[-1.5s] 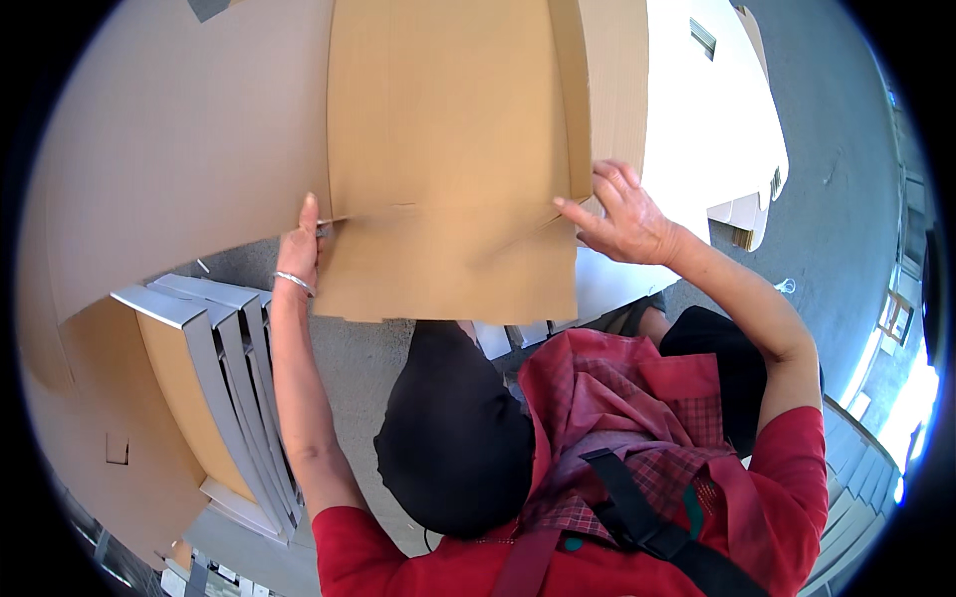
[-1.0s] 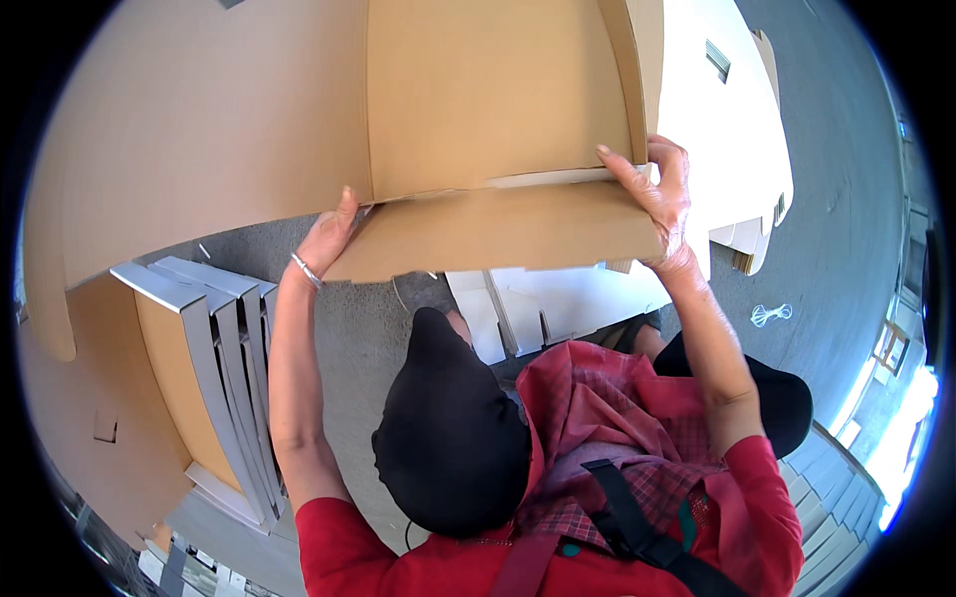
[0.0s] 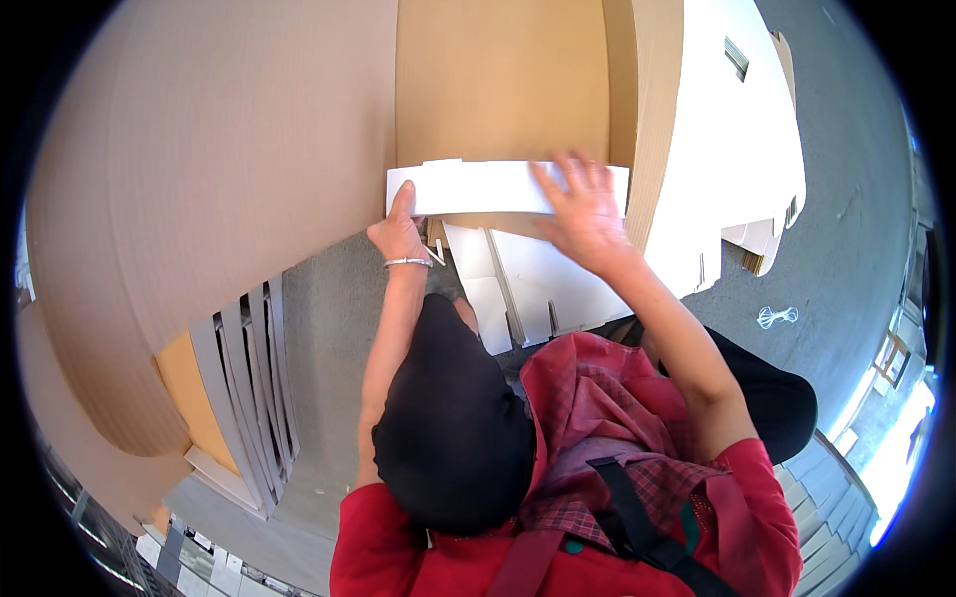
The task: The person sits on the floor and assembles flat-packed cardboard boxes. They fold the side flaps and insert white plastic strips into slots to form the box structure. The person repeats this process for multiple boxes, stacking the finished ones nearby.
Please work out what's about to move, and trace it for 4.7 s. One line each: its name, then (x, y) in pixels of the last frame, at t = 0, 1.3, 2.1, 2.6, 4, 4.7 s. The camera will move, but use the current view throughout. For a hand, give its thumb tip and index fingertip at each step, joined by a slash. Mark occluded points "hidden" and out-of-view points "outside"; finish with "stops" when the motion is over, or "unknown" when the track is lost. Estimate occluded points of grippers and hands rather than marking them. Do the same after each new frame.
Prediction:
brown and white cardboard box: (441, 97) (454, 128) (468, 32) outside (473, 109) (470, 97)
left hand: (408, 182)/(396, 181) (455, 247)/(465, 243) (434, 247)/(436, 244) (378, 191)/(381, 142) (428, 278)/(421, 248) (438, 289)/(430, 260)
right hand: (551, 207)/(546, 162) (565, 246)/(550, 243) (583, 260)/(574, 248) (543, 142)/(540, 142) (600, 68)/(606, 71) (604, 118)/(603, 118)

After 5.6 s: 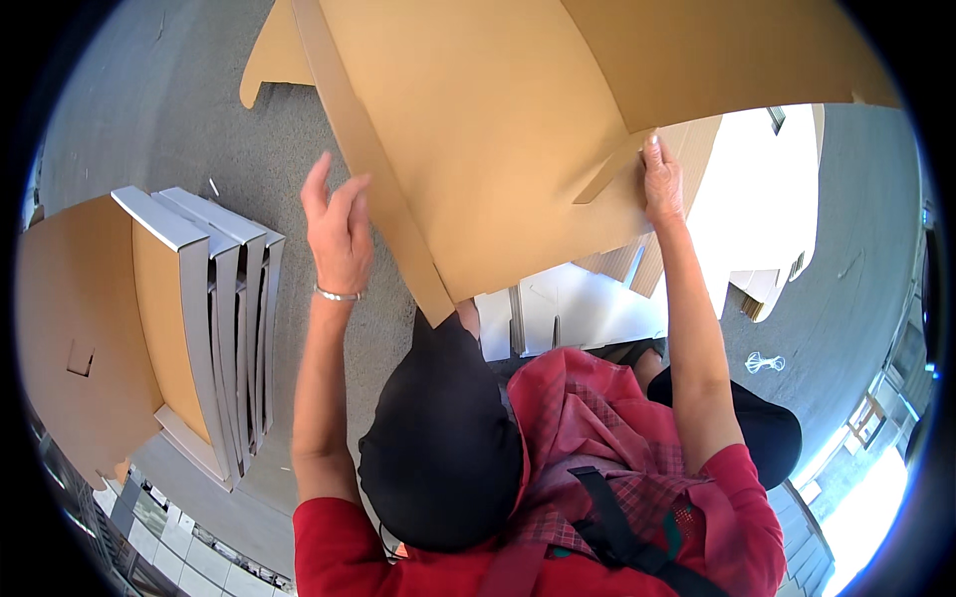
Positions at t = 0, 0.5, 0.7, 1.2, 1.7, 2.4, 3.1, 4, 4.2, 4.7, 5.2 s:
brown and white cardboard box: (523, 82) (513, 79) (509, 79) (521, 72) (518, 71) (521, 94) (527, 102) (514, 113) (511, 115) (513, 107) (501, 91)
left hand: (357, 199)/(361, 179) (407, 218)/(398, 209) (413, 208)/(409, 203) (405, 248)/(429, 203) (415, 243)/(424, 212) (475, 290)/(477, 281) (583, 230)/(586, 221) (504, 274)/(508, 269) (501, 263)/(509, 256) (573, 240)/(579, 230) (547, 270)/(560, 239)
right hand: (648, 133)/(640, 132) (616, 146)/(616, 134) (614, 152)/(613, 137) (612, 155)/(615, 141) (628, 153)/(618, 135) (633, 177)/(648, 167) (630, 188)/(646, 181) (616, 194)/(638, 191) (620, 196)/(637, 190) (622, 194)/(641, 185) (637, 208)/(652, 209)

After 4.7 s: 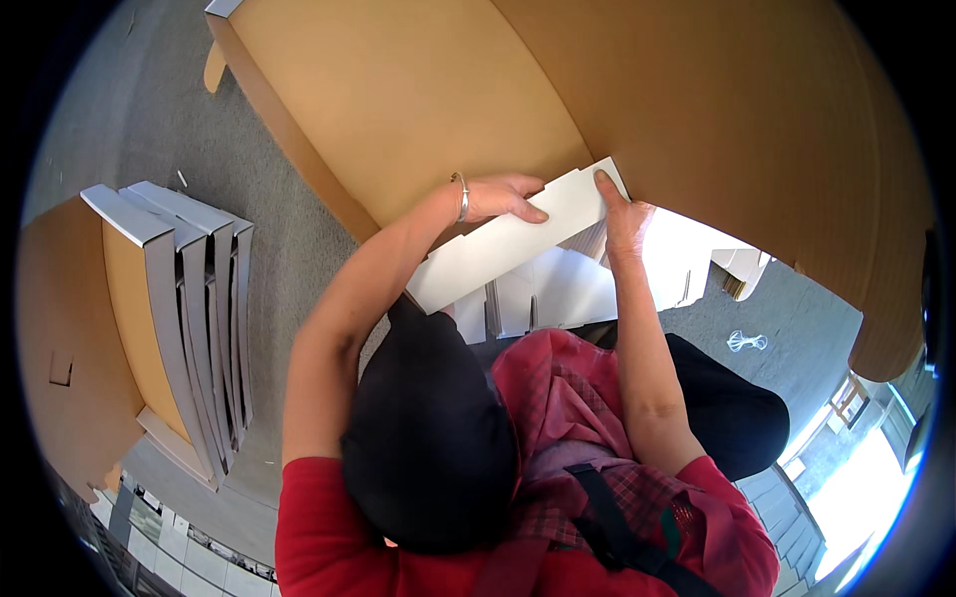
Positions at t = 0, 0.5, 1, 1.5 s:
brown and white cardboard box: (485, 82) (473, 66) (459, 42) (461, 46)
left hand: (548, 218)/(555, 208) (522, 250)/(535, 218) (488, 276)/(499, 241) (458, 290)/(470, 276)
right hand: (599, 171)/(620, 161) (615, 185)/(630, 186) (554, 221)/(542, 210) (549, 256)/(536, 250)

